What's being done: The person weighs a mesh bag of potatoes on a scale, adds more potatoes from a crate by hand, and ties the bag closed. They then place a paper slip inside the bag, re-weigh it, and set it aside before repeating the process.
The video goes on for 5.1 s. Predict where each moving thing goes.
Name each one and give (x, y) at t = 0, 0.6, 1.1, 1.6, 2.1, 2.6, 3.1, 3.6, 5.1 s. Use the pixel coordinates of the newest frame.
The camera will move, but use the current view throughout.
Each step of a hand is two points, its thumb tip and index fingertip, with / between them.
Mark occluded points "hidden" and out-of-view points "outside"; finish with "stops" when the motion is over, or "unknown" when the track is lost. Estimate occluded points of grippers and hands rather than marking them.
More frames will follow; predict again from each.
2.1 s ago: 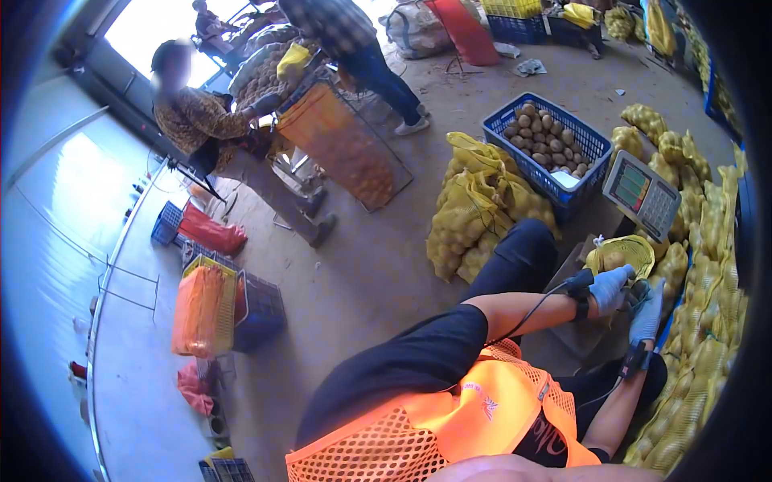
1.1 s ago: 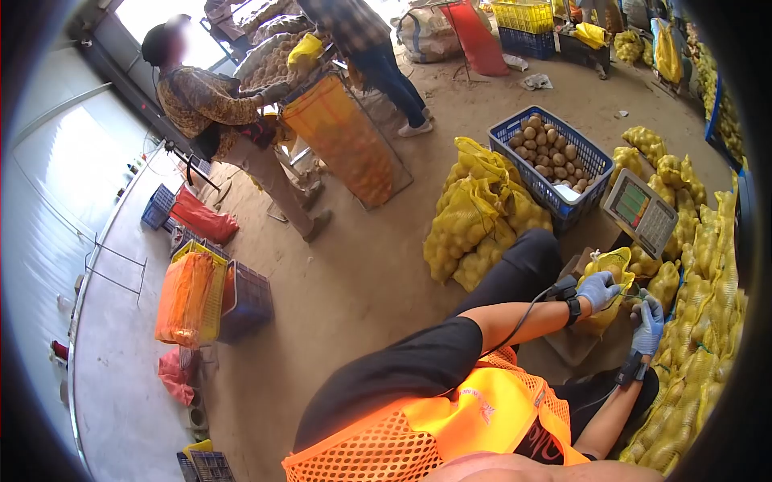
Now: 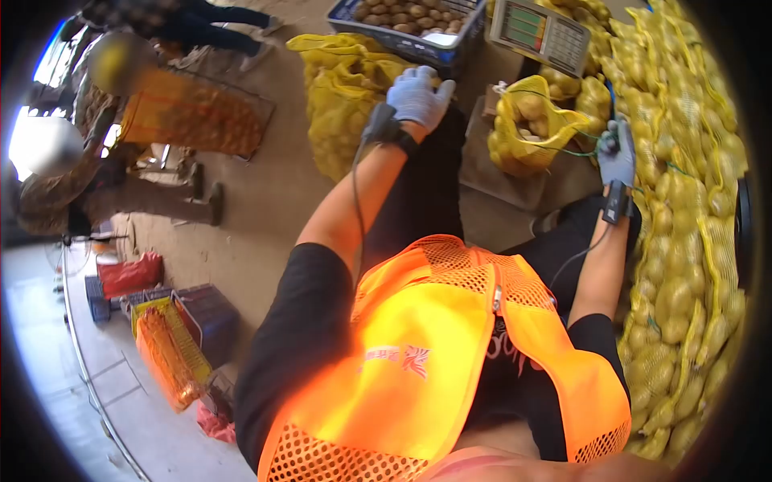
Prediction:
small yellow mesh bag of potatoes: (528, 128) (539, 129) (548, 91) (533, 114) (530, 126) (580, 148) (568, 130) (530, 129) (530, 125)
left hand: (450, 84)/(432, 78) (464, 86)/(446, 76) (316, 55)/(275, 127) (500, 190)/(519, 162) (408, 130)/(398, 109) (549, 37)/(550, 55) (590, 23)/(590, 33) (563, 177)/(558, 172) (543, 133)/(539, 127)
right hand: (623, 125)/(617, 113) (624, 119)/(621, 114) (597, 108)/(595, 102) (583, 102)/(581, 87) (662, 83)/(655, 67) (622, 57)/(628, 31) (551, 110)/(546, 112) (542, 109)/(542, 117) (518, 142)/(516, 133)

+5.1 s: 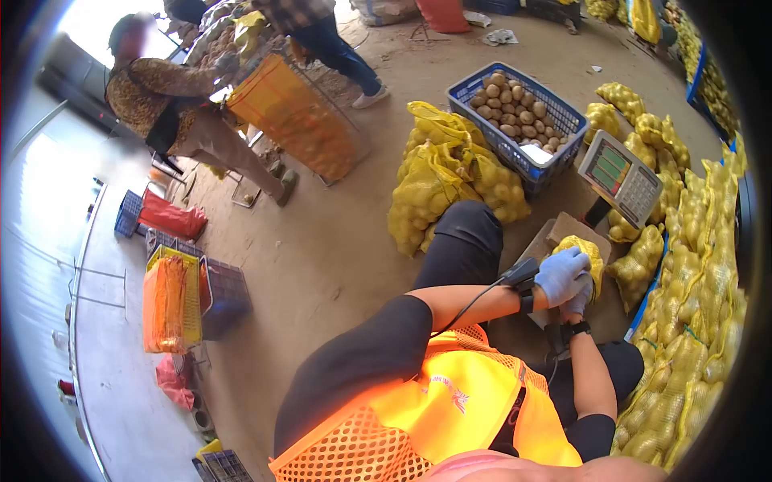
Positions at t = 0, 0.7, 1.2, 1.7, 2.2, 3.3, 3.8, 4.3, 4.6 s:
small yellow mesh bag of potatoes: (580, 263) (588, 276) (587, 277) (595, 287) (576, 276) (575, 290) (570, 286) (574, 288) (574, 280)
left hand: (586, 276)/(585, 270) (637, 226)/(638, 226) (534, 238)/(526, 248) (608, 306)/(610, 298) (591, 249)/(585, 244) (597, 272)/(599, 267) (592, 279)/(593, 273) (582, 278)/(576, 268) (581, 295)/(579, 294)
right hand: (565, 273)/(566, 264) (568, 279)/(576, 267) (609, 267)/(605, 262) (614, 268)/(588, 271) (576, 280)/(582, 276) (577, 289)/(576, 286) (582, 284)/(595, 271) (589, 275)/(596, 275) (587, 275)/(591, 276)

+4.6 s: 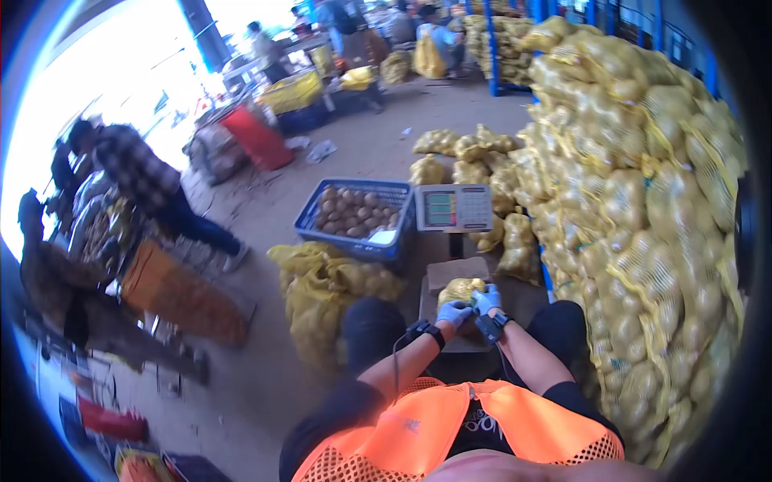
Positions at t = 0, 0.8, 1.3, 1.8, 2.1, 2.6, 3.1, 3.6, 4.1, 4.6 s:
small yellow mesh bag of potatoes: (463, 301) (456, 299) (460, 303) (459, 296) (465, 298) (481, 168) hidden hidden hidden hidden
left hand: (474, 306)/(474, 307) (457, 298)/(454, 301) (453, 288)/(453, 289) (475, 314)/(466, 316) (435, 305)/(439, 309) (461, 197)/(504, 191) (393, 289)/(383, 282) (375, 308)/(364, 296) (373, 304)/(364, 295) (377, 300)/(364, 290)
right hand: (472, 290)/(477, 288) (475, 286)/(472, 286) (466, 291)/(464, 286) (461, 283)/(463, 288) (467, 290)/(469, 288) (483, 137)/(482, 117) (541, 241)/(538, 230) (535, 291)/(542, 291) (511, 280)/(523, 279) (507, 268)/(510, 274)

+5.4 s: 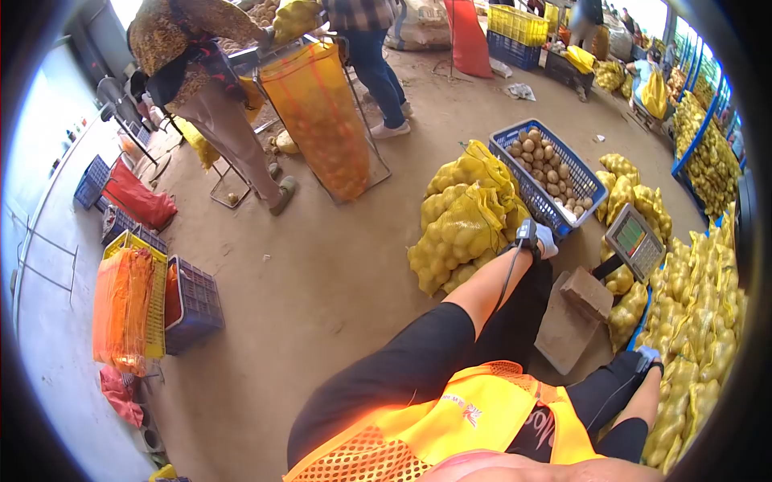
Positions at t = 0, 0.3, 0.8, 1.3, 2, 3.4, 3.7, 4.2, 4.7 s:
yellow mesh potato bag with green drawstring: (442, 251) (442, 251) (442, 251) (442, 251) (442, 251) (442, 251) (442, 251) (441, 249) (434, 276)
left hand: (552, 249)/(542, 242) (528, 241)/(516, 238) (505, 239)/(499, 232) (514, 238)/(502, 235) (557, 345)/(570, 328) (499, 242)/(492, 218) (493, 227)/(491, 219) (474, 259)/(465, 256) (458, 313)/(444, 309)
right hand: (637, 353)/(636, 354) (647, 345)/(649, 354) (646, 341)/(645, 346) (626, 346)/(624, 347) (605, 378)/(626, 360) (630, 358)/(633, 356) (623, 347)/(634, 344) (624, 340)/(632, 340) (629, 348)/(638, 347)

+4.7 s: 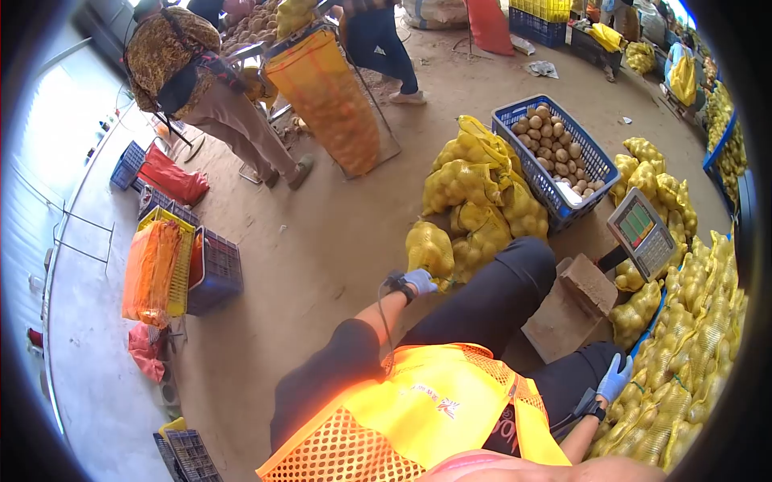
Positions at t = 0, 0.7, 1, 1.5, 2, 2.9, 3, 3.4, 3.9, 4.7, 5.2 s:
yellow mesh potato bag with green drawstring: (429, 251) (423, 262) (400, 275) (534, 213) (586, 277) (588, 305) (586, 305) (596, 314) (581, 318) (592, 313) (592, 326)
left hand: (438, 286)/(428, 282) (420, 237)/(416, 234) (404, 216)/(403, 216) (531, 119)/(565, 143) (653, 257)/(659, 268) (634, 334)/(630, 333) (633, 341)/(629, 338) (626, 317)/(630, 308) (599, 274)/(600, 261) (601, 294)/(604, 279) (585, 257)/(577, 248)
right hand: (619, 355)/(631, 356) (621, 374)/(633, 377) (626, 355)/(638, 351) (549, 290)/(519, 278) (598, 340)/(583, 334) (619, 339)/(609, 320) (619, 339)/(611, 322) (656, 348)/(641, 347) (635, 397)/(645, 396) (624, 331)/(625, 329) (629, 355)/(626, 369)

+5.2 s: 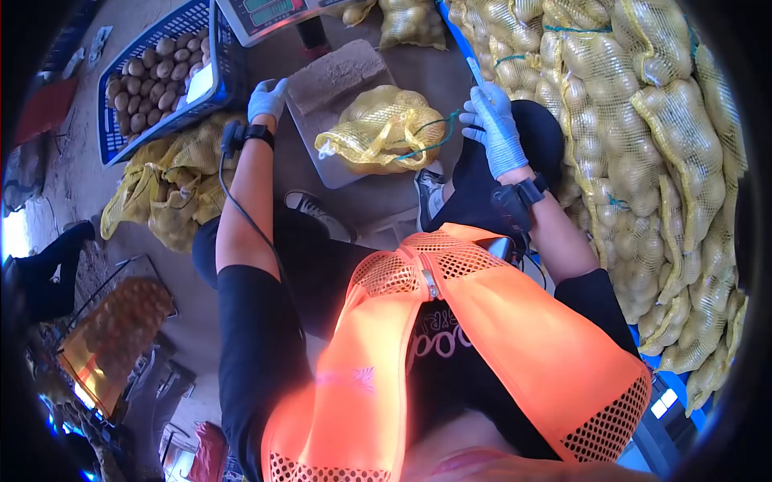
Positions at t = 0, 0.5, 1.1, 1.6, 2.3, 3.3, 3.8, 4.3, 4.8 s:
yellow mesh potato bag with green drawstring: (384, 130) (391, 168) (394, 123) (364, 112) (342, 111) (385, 91) (363, 105) (334, 93) (373, 97)
left hand: (287, 80)/(274, 81) (383, 169)/(374, 158) (342, 125)/(335, 106) (314, 74)/(316, 65) (275, 86)/(248, 85) (393, 118)/(379, 114) (358, 60)/(358, 53) (330, 50)/(328, 35) (351, 59)/(340, 31)
right hand: (465, 97)/(481, 89) (421, 152)/(406, 149) (426, 101)/(423, 90) (415, 72)/(415, 60) (433, 91)/(458, 63) (420, 32)/(403, 34) (411, 39)/(397, 53) (364, 29)/(354, 38) (398, 25)/(392, 24)

